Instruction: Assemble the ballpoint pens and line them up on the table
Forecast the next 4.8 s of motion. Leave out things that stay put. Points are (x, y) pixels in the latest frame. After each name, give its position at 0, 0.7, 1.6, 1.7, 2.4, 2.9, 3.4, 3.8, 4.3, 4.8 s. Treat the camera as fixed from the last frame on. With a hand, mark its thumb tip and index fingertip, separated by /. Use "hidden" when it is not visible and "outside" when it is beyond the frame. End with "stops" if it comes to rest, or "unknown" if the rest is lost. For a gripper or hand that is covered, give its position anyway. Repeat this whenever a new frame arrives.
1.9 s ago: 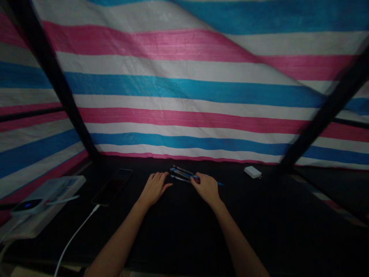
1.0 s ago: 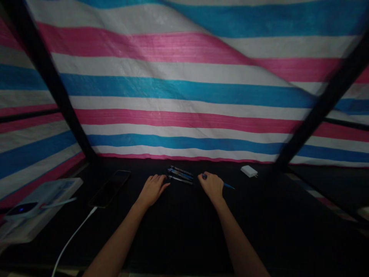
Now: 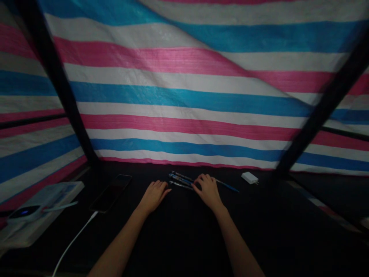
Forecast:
clear pen with black grip: (181, 185) (178, 191) (174, 192) stops
left hand: (170, 189)/(168, 189) (174, 197)/(175, 188) (168, 190)/(168, 193) stops
right hand: (193, 185)/(195, 183) (186, 190)/(185, 189) (180, 191)/(177, 198) (180, 193)/(178, 202) (179, 193)/(177, 190) (180, 191)/(177, 191) (179, 196)/(177, 188) (178, 194)/(175, 187) (180, 189)/(175, 189) (181, 192)/(176, 190)

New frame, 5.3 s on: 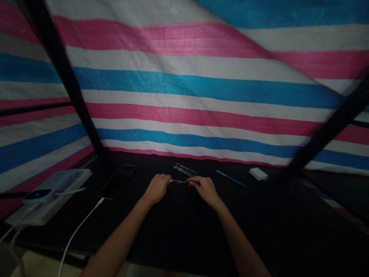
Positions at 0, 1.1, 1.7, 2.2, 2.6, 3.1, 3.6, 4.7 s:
clear pen with black grip: (179, 182) (179, 184) (180, 184) (179, 184) (180, 184) (180, 184) (180, 183) (224, 182)
left hand: (171, 180)/(171, 184) (174, 182)/(173, 185) (174, 183)/(173, 186) (175, 184)/(174, 186) (175, 183)/(174, 185) (174, 184)/(176, 182) (177, 187)/(180, 185) (174, 179)/(173, 173)
right hand: (191, 182)/(186, 181) (188, 188)/(188, 174) (189, 188)/(187, 176) (187, 184)/(185, 182) (187, 183)/(186, 191) (186, 183)/(184, 188) (183, 187)/(180, 183) (203, 172)/(207, 177)

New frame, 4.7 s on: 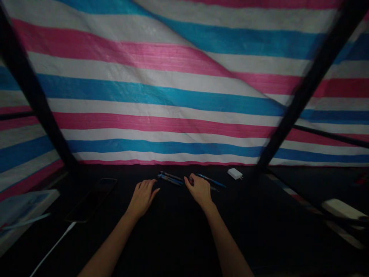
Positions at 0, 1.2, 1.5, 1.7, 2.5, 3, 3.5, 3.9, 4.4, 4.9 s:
clear pen with dark grip: (170, 180) (170, 180) (170, 180) (170, 180) (168, 185) (166, 190) (166, 193) stops
left hand: (159, 188)/(157, 183) (160, 190)/(158, 189) (160, 191)/(158, 191) (160, 190)/(158, 191) (160, 190)/(161, 184) (160, 193)/(161, 194) (159, 193)/(162, 196) (157, 196)/(161, 195) stops
right hand: (187, 178)/(190, 182) (200, 182)/(194, 174) (209, 183)/(201, 174) (200, 178)/(197, 174) (177, 185)/(176, 184) (171, 184)/(167, 196) (170, 192)/(166, 195) (170, 191)/(166, 194) (169, 195)/(166, 188) (167, 197)/(165, 191)

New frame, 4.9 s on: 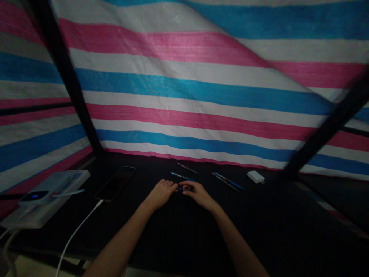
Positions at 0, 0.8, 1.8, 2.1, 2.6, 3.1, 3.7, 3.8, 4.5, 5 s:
left hand: (174, 190)/(176, 189) (173, 187)/(174, 188) (174, 189)/(174, 191) (175, 189)/(174, 190) (175, 189)/(174, 190) (175, 189)/(175, 190) (175, 189)/(175, 190) (175, 188)/(175, 190) (175, 189)/(178, 188) (179, 191)/(180, 180)
right hand: (182, 191)/(180, 185) (187, 187)/(182, 186) (184, 191)/(184, 188) (184, 190)/(184, 185) (185, 188)/(187, 190) (185, 191)/(184, 183) (184, 187)/(183, 188) (183, 189)/(182, 189) (187, 183)/(186, 193) (181, 187)/(177, 180)

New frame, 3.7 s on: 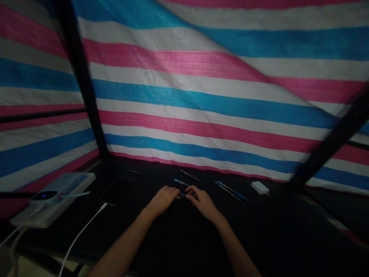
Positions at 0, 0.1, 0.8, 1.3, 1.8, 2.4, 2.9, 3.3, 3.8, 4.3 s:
clear pen with dark grip: (183, 195) (183, 195) (186, 194) (184, 194) (204, 188) (214, 193) (223, 191) (225, 193) (224, 193) (227, 192)
left hand: (178, 195)/(178, 197) (178, 195)/(178, 197) (177, 196)/(181, 195) (182, 198)/(183, 187) (176, 191)/(176, 190) (177, 192)/(177, 193) (176, 192)/(177, 194) stops
right hand: (187, 195)/(186, 196) (186, 196)/(185, 196) (190, 190)/(189, 200) (184, 194)/(180, 187) (197, 184)/(193, 183) (200, 185)/(201, 193) (205, 182)/(207, 189) (208, 183)/(210, 190) (217, 192)/(212, 186) (206, 188)/(202, 181)

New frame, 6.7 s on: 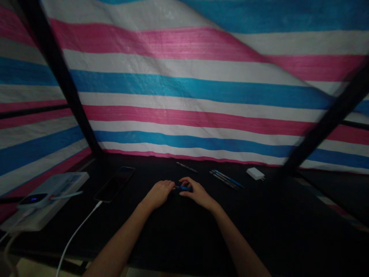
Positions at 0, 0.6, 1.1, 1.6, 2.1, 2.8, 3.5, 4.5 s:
blue ballpoint pen: (182, 188) (180, 186) (183, 188) (182, 187) (182, 186) (180, 187) (181, 185) (215, 184)
left hand: (171, 188)/(173, 190) (171, 187)/(173, 189) (173, 189)/(175, 191) (173, 187)/(174, 189) (173, 188)/(174, 189) (174, 189)/(175, 189) (178, 190)/(180, 181) (175, 186)/(173, 183)
right hand: (181, 191)/(179, 182) (186, 187)/(182, 186) (184, 191)/(180, 185) (183, 190)/(182, 183) (184, 189)/(184, 184) (183, 189)/(181, 188) (183, 188)/(179, 184) (197, 175)/(200, 181)

